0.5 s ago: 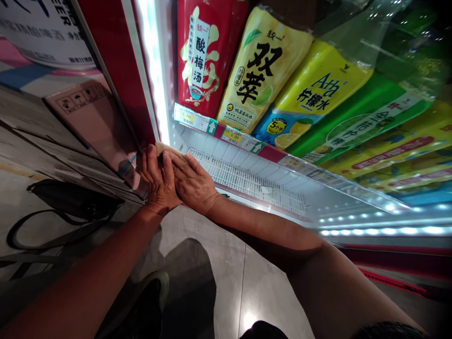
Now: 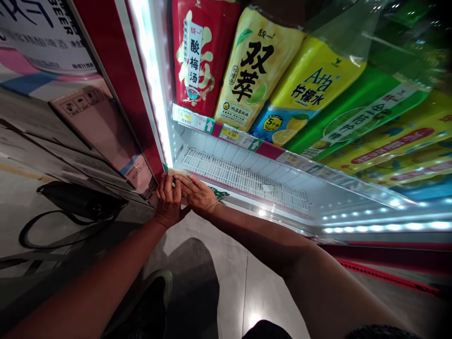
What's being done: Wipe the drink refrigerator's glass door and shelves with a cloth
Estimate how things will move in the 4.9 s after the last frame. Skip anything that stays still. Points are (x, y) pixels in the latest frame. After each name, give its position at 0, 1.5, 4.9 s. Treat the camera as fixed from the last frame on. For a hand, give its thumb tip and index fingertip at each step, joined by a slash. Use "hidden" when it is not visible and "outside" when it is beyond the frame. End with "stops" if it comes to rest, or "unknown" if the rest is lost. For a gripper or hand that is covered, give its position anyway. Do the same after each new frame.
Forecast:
folded beige cloth: (179, 176) (219, 197) hidden
left hand: (195, 205)/(178, 181) (203, 196)/(201, 173) unknown
right hand: (184, 195)/(171, 184) (226, 210)/(216, 201) unknown

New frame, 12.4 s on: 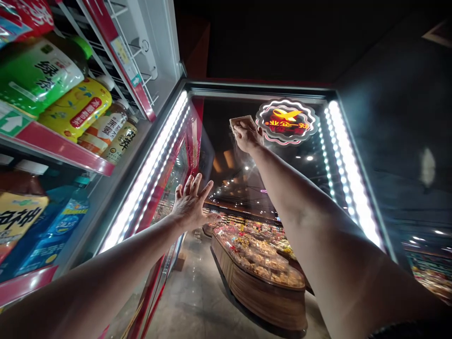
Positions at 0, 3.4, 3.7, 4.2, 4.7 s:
folded beige cloth: (242, 124) (179, 130) (191, 125) (195, 128) (212, 125)
right hand: (238, 133)/(232, 127) (180, 141)/(172, 127) (185, 136)/(180, 125) (193, 138)/(186, 127) (209, 134)/(205, 125)

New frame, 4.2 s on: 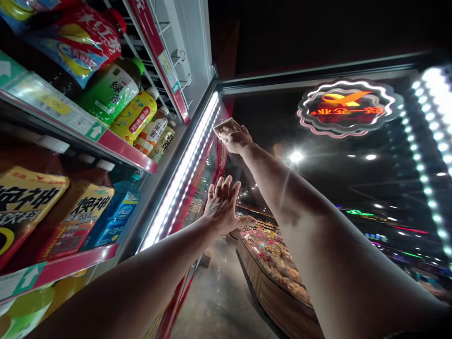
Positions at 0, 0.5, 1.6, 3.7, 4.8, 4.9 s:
folded beige cloth: (227, 127) (245, 122) (291, 124) hidden (372, 141) (336, 143)
glass refrigerator door with neon logo: (279, 240) (281, 242) (298, 258) (280, 253) (273, 249) (274, 249)
right hand: (225, 137)/(219, 127) (242, 132)/(238, 123) (285, 135)/(283, 126) unknown

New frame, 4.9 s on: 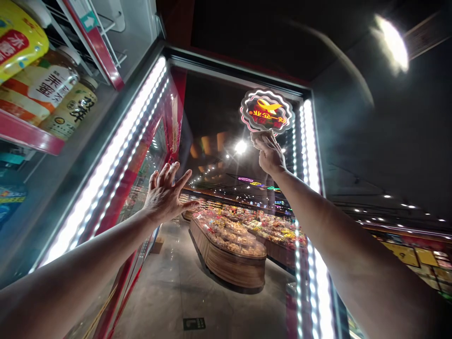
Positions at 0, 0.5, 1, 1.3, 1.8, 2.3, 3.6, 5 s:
folded beige cloth: (262, 137) (263, 132) (243, 129) (240, 126) (215, 125) (209, 122) (186, 114) (159, 112)
left hand: (196, 200)/(190, 171) (196, 201)/(189, 171) (196, 201)/(186, 170) (197, 200)/(189, 169) (197, 201)/(192, 174) (197, 201)/(187, 182) (197, 201)/(186, 179) (190, 201)/(187, 174)
right hand: (265, 150)/(255, 139) (257, 144)/(250, 134) (240, 142)/(232, 132) (236, 138)/(229, 128) (219, 139)/(210, 130) (211, 135)/(203, 126) (184, 126)/(178, 116) (156, 125)/(147, 115)

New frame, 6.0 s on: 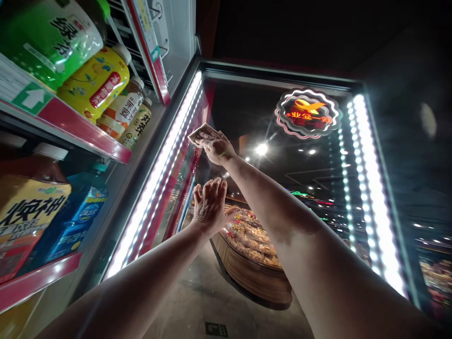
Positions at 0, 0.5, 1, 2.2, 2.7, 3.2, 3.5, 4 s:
folded beige cloth: (202, 135) (232, 130) (246, 130) (271, 137) (291, 138) (301, 144) (306, 146) (338, 149)
left hand: (235, 205)/(226, 182) (235, 204)/(225, 182) (235, 205)/(225, 182) (235, 204)/(225, 183) (234, 204)/(226, 184) (235, 206)/(228, 183) (236, 206)/(228, 185) (238, 186)/(233, 167)
right hand: (205, 145)/(195, 138) (229, 143)/(222, 133) (243, 143)/(238, 133) (272, 149)/(265, 140) (285, 151)/(277, 141) unknown

